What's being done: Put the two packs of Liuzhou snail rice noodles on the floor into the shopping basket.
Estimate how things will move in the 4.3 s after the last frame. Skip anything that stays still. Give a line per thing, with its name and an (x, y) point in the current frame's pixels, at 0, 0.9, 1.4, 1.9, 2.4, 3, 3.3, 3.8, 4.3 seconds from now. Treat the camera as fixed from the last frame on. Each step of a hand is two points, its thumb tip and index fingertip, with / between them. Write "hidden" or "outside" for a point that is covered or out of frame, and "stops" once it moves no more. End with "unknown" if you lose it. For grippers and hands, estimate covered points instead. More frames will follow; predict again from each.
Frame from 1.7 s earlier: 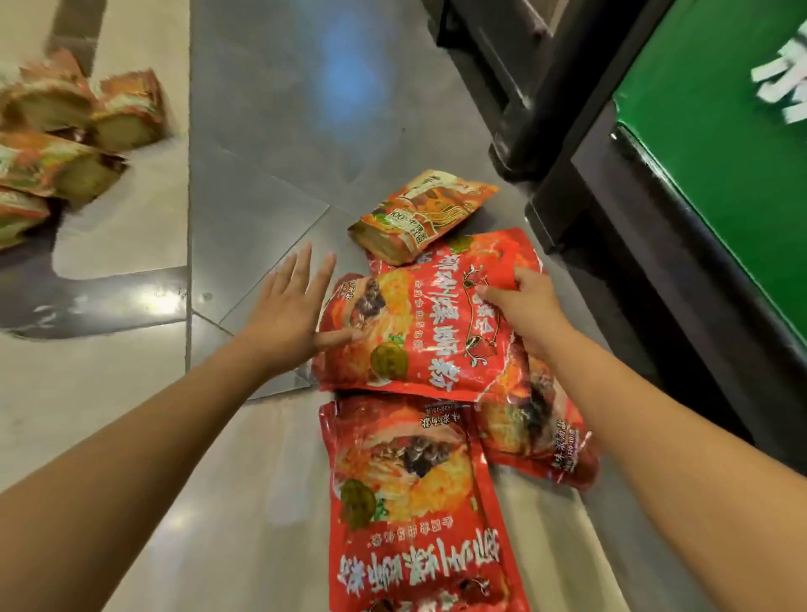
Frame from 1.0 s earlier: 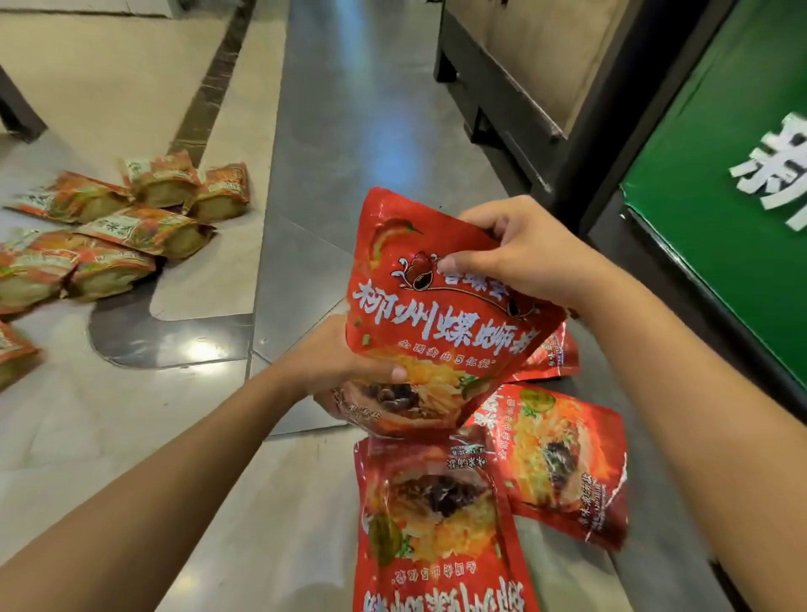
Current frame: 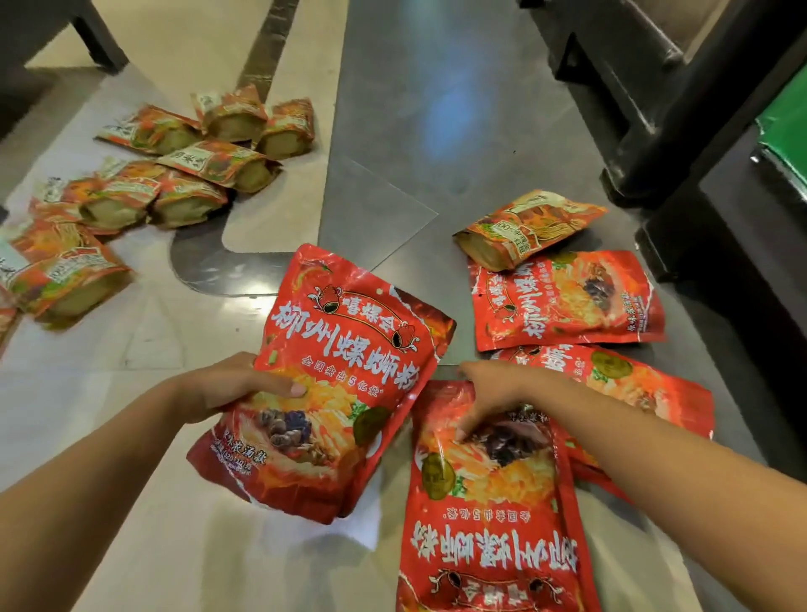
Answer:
red snail rice noodle pack: (328, 385) (301, 331) (320, 232) hidden hidden hidden hidden hidden hidden
red snail rice noodle pack: (492, 505) (484, 398) (564, 272) hidden hidden hidden hidden hidden hidden
left hand: (312, 402)/(310, 381) (270, 357)/(283, 339) (300, 259)/(301, 287) unknown
right hand: (455, 440)/(460, 382) (515, 362)/(506, 350) (615, 268)/(600, 291) unknown

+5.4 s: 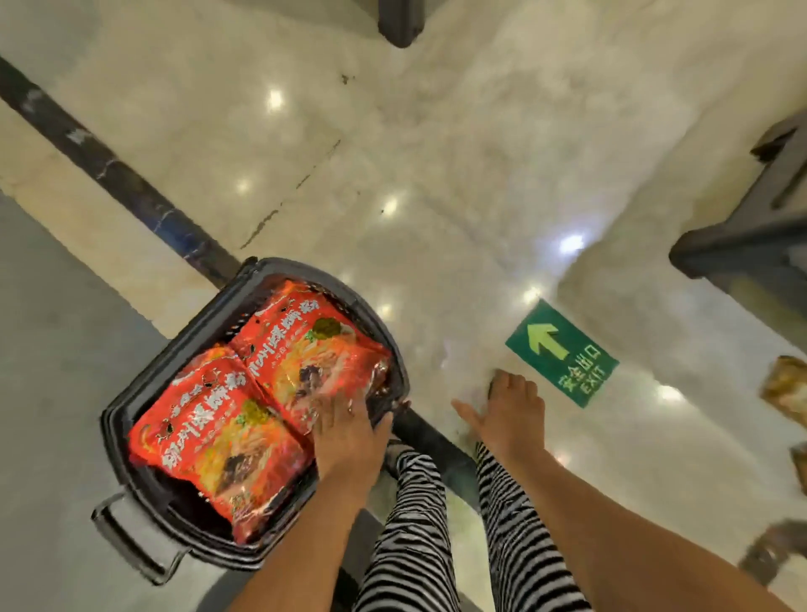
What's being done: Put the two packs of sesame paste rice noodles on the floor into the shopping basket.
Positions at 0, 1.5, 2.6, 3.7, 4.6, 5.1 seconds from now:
left hand: (387, 409)/(353, 383) outside outside outside outside outside
right hand: (453, 401)/(499, 405) outside outside outside outside outside

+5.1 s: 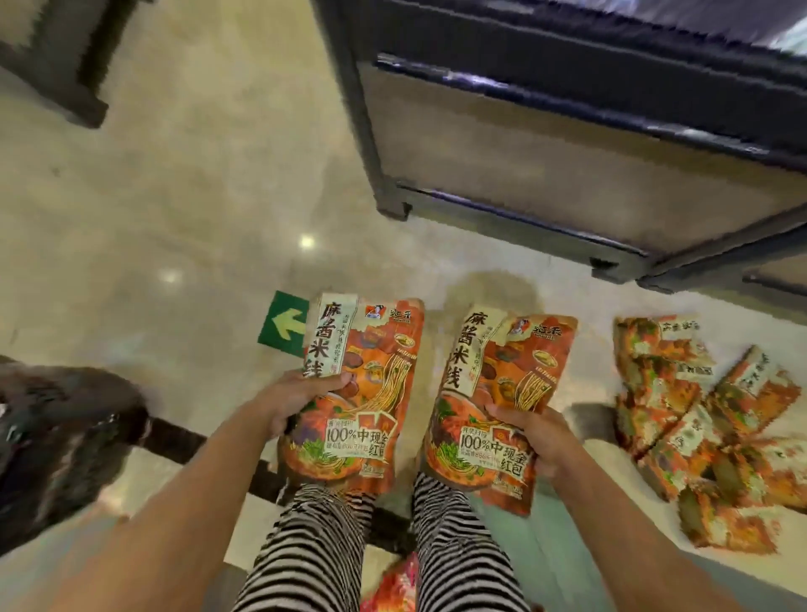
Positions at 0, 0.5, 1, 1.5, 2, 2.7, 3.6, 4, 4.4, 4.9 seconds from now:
orange sesame paste rice noodle pack: (353, 391) outside outside outside outside outside outside hidden hidden hidden
orange sesame paste rice noodle pack: (498, 406) outside outside outside outside outside outside hidden hidden hidden
left hand: (359, 389)/(347, 385) outside outside outside outside outside (102, 426)/(115, 378) (348, 471)/(363, 414) (524, 512)/(540, 456) (676, 469)/(681, 427)
right hand: (481, 415)/(488, 401) (61, 445)/(101, 413) outside outside outside outside (147, 424)/(211, 414) (369, 494)/(424, 507) (550, 555)/(594, 589) (730, 540)/(740, 580)

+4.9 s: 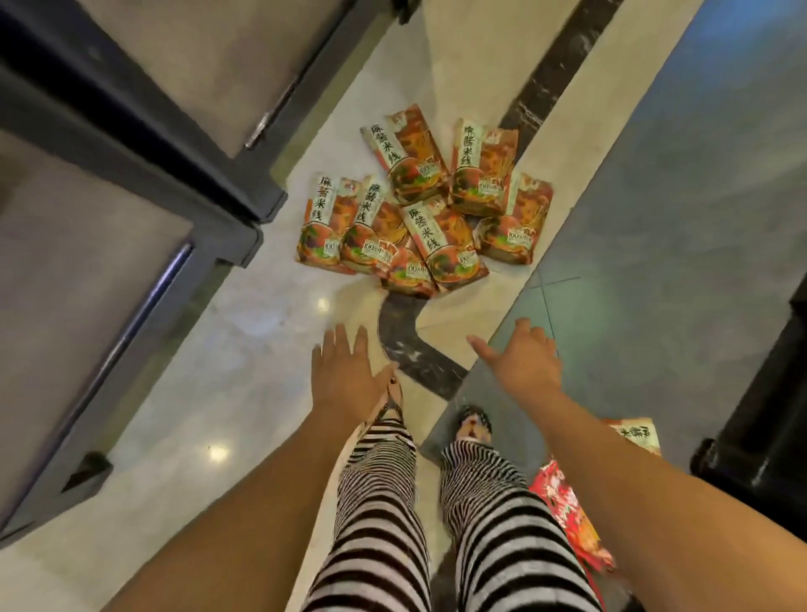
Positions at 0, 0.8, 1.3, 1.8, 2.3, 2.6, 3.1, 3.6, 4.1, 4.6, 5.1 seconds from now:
orange sesame paste rice noodle pack: (375, 227) (375, 229) (380, 237) (385, 243) (387, 252) (359, 274) (259, 402) outside outside outside outside
orange sesame paste rice noodle pack: (444, 242) (438, 248) (440, 256) (446, 260) (451, 260) (443, 277) (406, 338) (273, 578) outside outside outside
left hand: (391, 357)/(358, 320) (392, 231)/(357, 215) (399, 243)/(353, 227) (402, 247)/(349, 231) (398, 252)/(383, 249) (368, 274)/(357, 277) (267, 411)/(261, 411) outside outside outside outside
right hand: (471, 333)/(520, 323) (450, 242)/(484, 248) (438, 259)/(448, 262) (443, 262)/(450, 264) (449, 261)/(448, 260) (439, 277)/(443, 278) (396, 349)/(410, 341) outside/(256, 600) outside outside outside

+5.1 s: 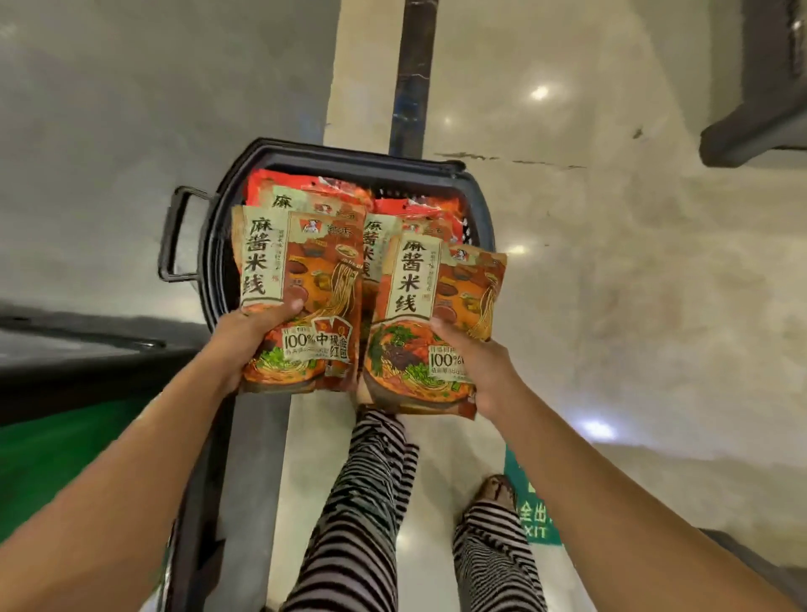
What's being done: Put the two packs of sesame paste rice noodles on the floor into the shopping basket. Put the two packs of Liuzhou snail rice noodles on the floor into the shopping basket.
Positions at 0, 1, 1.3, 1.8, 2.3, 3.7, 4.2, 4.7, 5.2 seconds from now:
orange sesame paste rice noodle pack: (300, 300) (302, 266) (298, 261) stops
orange sesame paste rice noodle pack: (431, 324) (402, 290) (401, 288) (403, 250) stops
left hand: (304, 308)/(296, 305) (297, 259)/(281, 268) (279, 256)/(234, 264) (257, 423)/(202, 438) outside outside outside outside outside
right hand: (427, 326)/(437, 330) (379, 270)/(400, 278) (386, 278)/(444, 291) (305, 388)/(335, 329) outside outside outside outside outside/(264, 608)

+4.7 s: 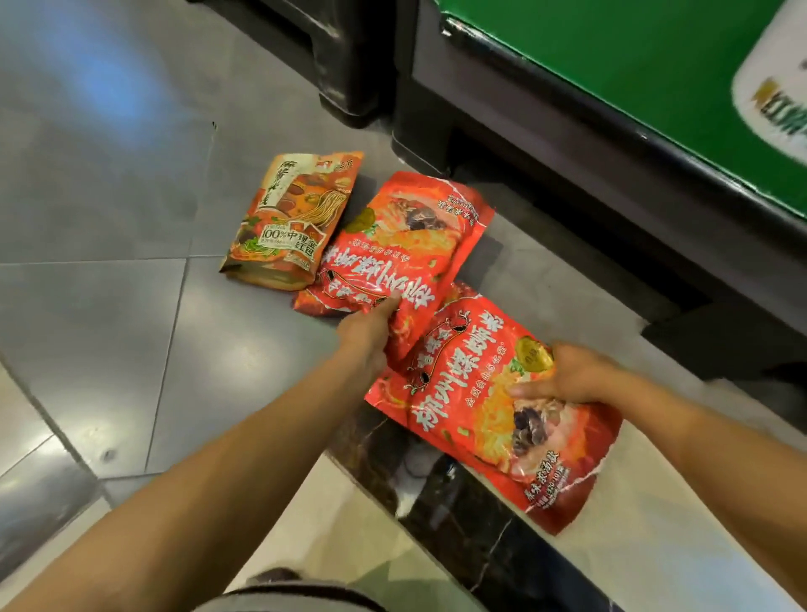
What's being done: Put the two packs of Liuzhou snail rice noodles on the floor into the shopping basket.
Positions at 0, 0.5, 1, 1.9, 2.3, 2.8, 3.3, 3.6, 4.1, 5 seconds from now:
red snail rice noodle pack: (397, 259) (361, 272) (352, 275) (328, 264) (301, 245) hidden hidden hidden hidden hidden
red snail rice noodle pack: (498, 404) (549, 406) (540, 402) (531, 427) (637, 441) hidden hidden hidden hidden hidden
left hand: (408, 291)/(398, 307) (352, 294)/(340, 273) (321, 262)/(273, 221) (338, 320)/(336, 305) (277, 323)/(243, 338) unknown
right hand: (503, 395)/(527, 373) (557, 399)/(582, 385) (554, 404)/(568, 388) (549, 421)/(536, 407) (644, 445)/(655, 456) unknown

